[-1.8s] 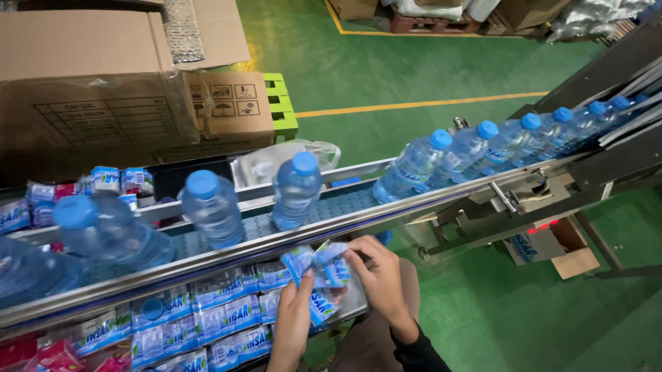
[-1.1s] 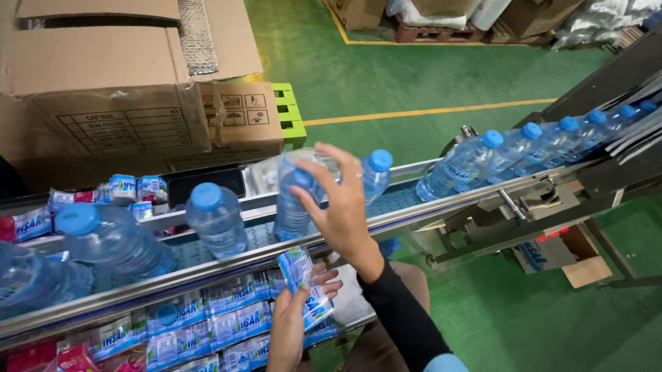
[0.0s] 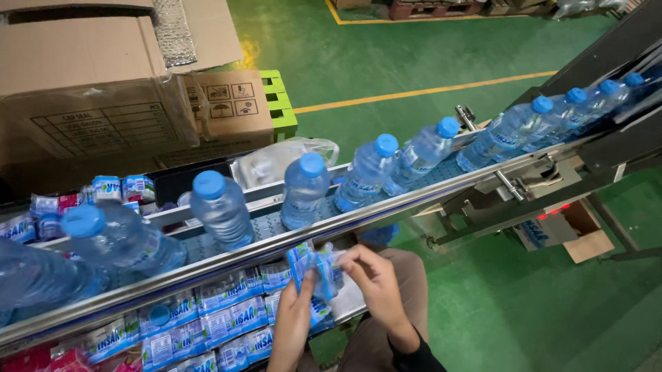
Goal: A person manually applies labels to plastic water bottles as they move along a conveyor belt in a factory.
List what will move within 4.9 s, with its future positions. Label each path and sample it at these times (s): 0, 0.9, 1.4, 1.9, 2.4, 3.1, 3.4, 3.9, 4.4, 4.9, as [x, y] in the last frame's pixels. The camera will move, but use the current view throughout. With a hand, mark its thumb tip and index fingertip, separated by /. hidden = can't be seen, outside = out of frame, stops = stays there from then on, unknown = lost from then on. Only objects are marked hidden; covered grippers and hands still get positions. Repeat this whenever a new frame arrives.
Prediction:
first bunch of blue labels: [303, 274] [296, 277] [306, 275] [299, 276] [292, 278] [292, 277] [286, 273] [276, 273] [269, 274] [247, 278]
blue sleeve label: [329, 271] [312, 190] [459, 154] [459, 154] [459, 154] [459, 154] [459, 154] [459, 154] hidden hidden
blue sleeve label: hidden hidden hidden [321, 221] [294, 189] [352, 189] stops
blue sleeve label: hidden hidden hidden hidden hidden [310, 263] [301, 253] [281, 164] [409, 174] [409, 174]
left hand: [312, 268]/[325, 277] [305, 271]/[313, 254] [321, 274]/[322, 292] [305, 272]/[327, 268] [301, 280]/[316, 263] [307, 276]/[316, 281] [293, 272]/[317, 271] [284, 275]/[313, 281] [281, 277]/[303, 273] [257, 279]/[277, 267]
right hand: [342, 261]/[339, 269] [301, 196]/[326, 147] [331, 262]/[328, 241] [336, 228]/[328, 234] [291, 180]/[308, 144] [324, 259]/[320, 263] [327, 243]/[319, 244] [281, 170]/[282, 156] [325, 205]/[367, 171] [313, 271]/[316, 266]

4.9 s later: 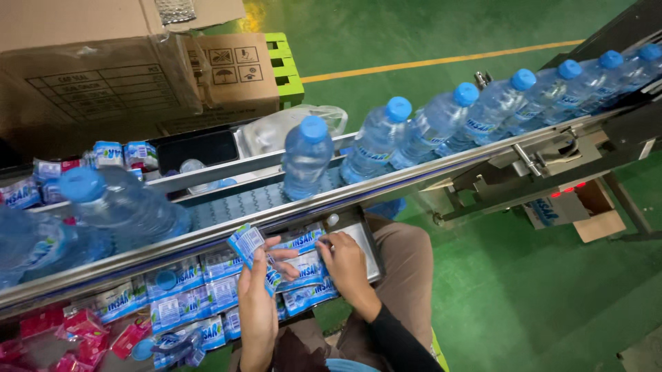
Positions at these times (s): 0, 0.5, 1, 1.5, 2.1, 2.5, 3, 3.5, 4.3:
first bunch of blue labels: [250, 249] [253, 248] [269, 253] hidden hidden hidden hidden hidden hidden
second bunch of blue labels: [302, 270] [302, 270] [304, 271] [304, 274] [315, 263] [335, 250] [360, 247] [343, 236] [354, 246]
blue sleeve label: hidden hidden hidden hidden hidden [350, 230] [463, 131] [455, 122] [493, 115]
left hand: [260, 250]/[281, 239] [262, 250]/[283, 239] [278, 257]/[296, 250] [309, 277]/[314, 270] [317, 255]/[306, 238] [342, 248]/[331, 236] [352, 247]/[366, 249] [345, 243]/[347, 236] [350, 242]/[367, 252]
right hand: [317, 244]/[321, 239] [308, 243]/[322, 237] [315, 243]/[322, 245] [320, 243]/[331, 225] [328, 277]/[342, 260] [354, 246]/[357, 242] [461, 145]/[464, 132] [434, 120]/[505, 82] [429, 165]/[426, 167]

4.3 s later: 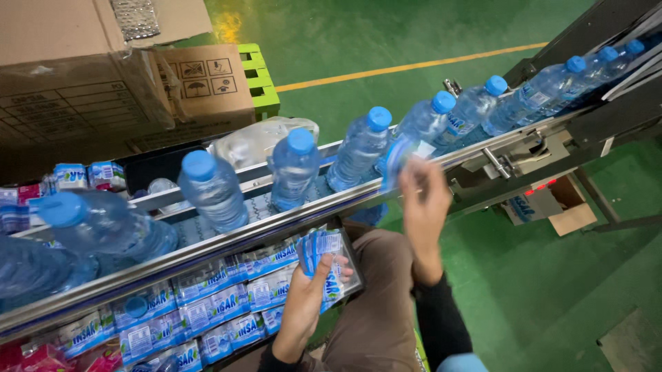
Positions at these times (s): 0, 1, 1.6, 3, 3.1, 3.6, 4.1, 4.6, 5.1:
second bunch of blue labels: [322, 262] [305, 259] [312, 269] [304, 275] [306, 277] [306, 266] [306, 270] [301, 271] [291, 264]
blue sleeve label: [401, 160] [423, 134] [423, 134] hidden hidden hidden hidden hidden hidden
blue sleeve label: hidden [321, 240] [391, 120] [478, 121] [478, 121] [478, 121] [478, 121] hidden hidden
blue sleeve label: hidden hidden hidden [366, 108] [356, 128] [471, 118] stops
blue sleeve label: hidden hidden hidden hidden hidden hidden [343, 213] [344, 142] [410, 128]
left hand: [328, 254]/[346, 263] [312, 247]/[301, 248] [316, 262]/[321, 249] [312, 272]/[318, 246] [312, 273]/[319, 249] [316, 260]/[306, 249] [309, 258]/[313, 251] [304, 262]/[299, 259] [310, 258]/[301, 248]
right hand: [401, 174]/[398, 177] [332, 243]/[329, 239] [371, 122]/[377, 107] [348, 126]/[352, 114] [342, 133]/[358, 104] [341, 225]/[345, 196] [347, 214]/[345, 215] [325, 150]/[362, 105] [311, 251]/[313, 226]

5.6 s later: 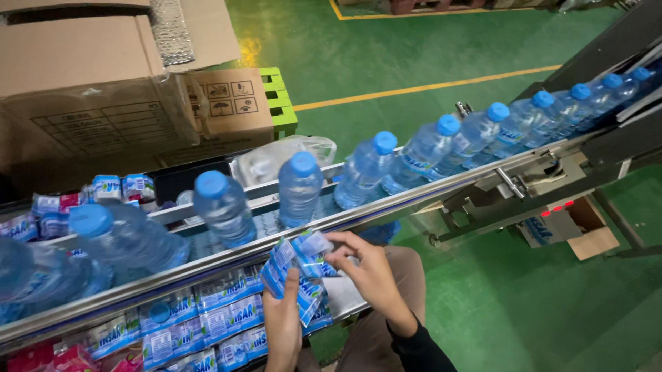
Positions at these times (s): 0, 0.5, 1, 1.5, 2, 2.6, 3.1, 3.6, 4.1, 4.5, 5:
second bunch of blue labels: [290, 279] [300, 277] [323, 285] [302, 273] [315, 281] [313, 273] [306, 278] [294, 270] [317, 275] [309, 268] [308, 281]
blue sleeve label: [313, 251] [328, 264] [393, 141] [481, 139] [481, 139] [481, 139] [481, 139] hidden hidden hidden hidden
blue sleeve label: hidden hidden hidden hidden [357, 217] [378, 165] [442, 144] [442, 144] [442, 144] [442, 144] hidden
blue sleeve label: hidden hidden hidden hidden hidden hidden [327, 249] [328, 250] [382, 129] [392, 165] [481, 141]
left hand: [295, 267]/[281, 266] [314, 266]/[318, 262] [323, 276]/[331, 256] [318, 261]/[322, 255] [321, 262]/[334, 259] [323, 263]/[303, 267] [319, 262]/[320, 259] [313, 260]/[303, 250] [317, 262]/[325, 251] [314, 265]/[302, 263] [319, 262]/[326, 264]
right hand: [326, 254]/[323, 242] [343, 259]/[341, 266] [386, 139]/[390, 124] [390, 190]/[418, 167] [365, 225]/[365, 224] [362, 171]/[409, 129] [333, 248]/[331, 249] [348, 250]/[344, 246] [382, 142]/[380, 134] [380, 166]/[434, 128] [350, 248]/[351, 254]

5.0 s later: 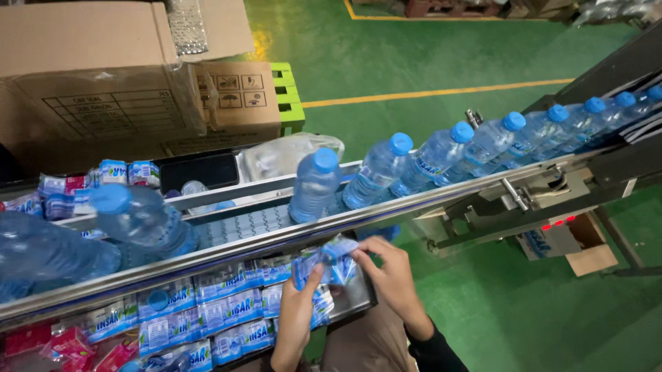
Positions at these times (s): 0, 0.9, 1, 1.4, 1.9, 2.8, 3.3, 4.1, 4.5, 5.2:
second bunch of blue labels: [309, 281] [304, 278] [303, 277] [298, 278] [295, 281] [301, 282] [311, 284] [303, 301] [301, 284] [298, 291]
blue sleeve label: [339, 258] [389, 174] [402, 174] [402, 174] [402, 174] [402, 174] [402, 174] hidden hidden hidden
blue sleeve label: hidden hidden hidden hidden [298, 265] [347, 191] [480, 169] [480, 169] [480, 169] hidden
blue sleeve label: hidden hidden hidden hidden hidden hidden [334, 277] [305, 178] [348, 190] [482, 177]
left hand: [321, 263]/[328, 266] [317, 266]/[320, 268] [317, 266]/[314, 267] [316, 269]/[314, 261] [304, 261]/[315, 257] [311, 266]/[318, 257] [314, 268]/[305, 272] [312, 298]/[315, 273] [316, 278]/[318, 267] [300, 281]/[287, 290]
right hand: [353, 252]/[354, 258] [371, 181]/[419, 140] [382, 185]/[427, 151] [318, 268]/[317, 261] [337, 243]/[330, 244] [336, 194]/[374, 153] [338, 257]/[333, 256] [296, 165]/[297, 156] [322, 193]/[363, 150] [326, 266]/[326, 265]

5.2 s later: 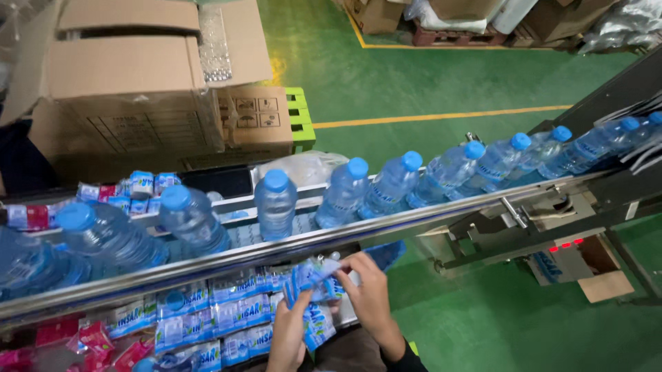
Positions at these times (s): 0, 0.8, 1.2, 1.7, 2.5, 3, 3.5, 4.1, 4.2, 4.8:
second bunch of blue labels: [306, 298] [312, 301] [303, 288] [306, 298] [306, 294] [301, 294] [318, 307] [308, 299] [308, 296] [300, 302]
blue sleeve label: [323, 274] [353, 192] [462, 193] [462, 193] [462, 193] [462, 193] [462, 193] hidden hidden hidden
blue sleeve label: hidden hidden hidden [324, 282] [347, 197] [448, 182] stops
blue sleeve label: hidden hidden hidden hidden hidden [322, 269] [323, 188] [341, 203] stops
left hand: [308, 288]/[296, 296] [325, 294]/[329, 285] [315, 279]/[311, 268] [308, 279]/[314, 277] [320, 290]/[319, 281] [311, 281]/[298, 286] [330, 296]/[335, 289] [322, 293]/[302, 289] [320, 293]/[292, 291] [312, 284]/[313, 285]
right hand: [333, 272]/[334, 272] [335, 184]/[351, 155] [360, 225]/[383, 199] [334, 270]/[336, 272] [333, 198]/[374, 159] [327, 267]/[328, 270] [327, 203]/[319, 191] [334, 213]/[369, 174] [343, 232]/[361, 206] [339, 279]/[340, 284]

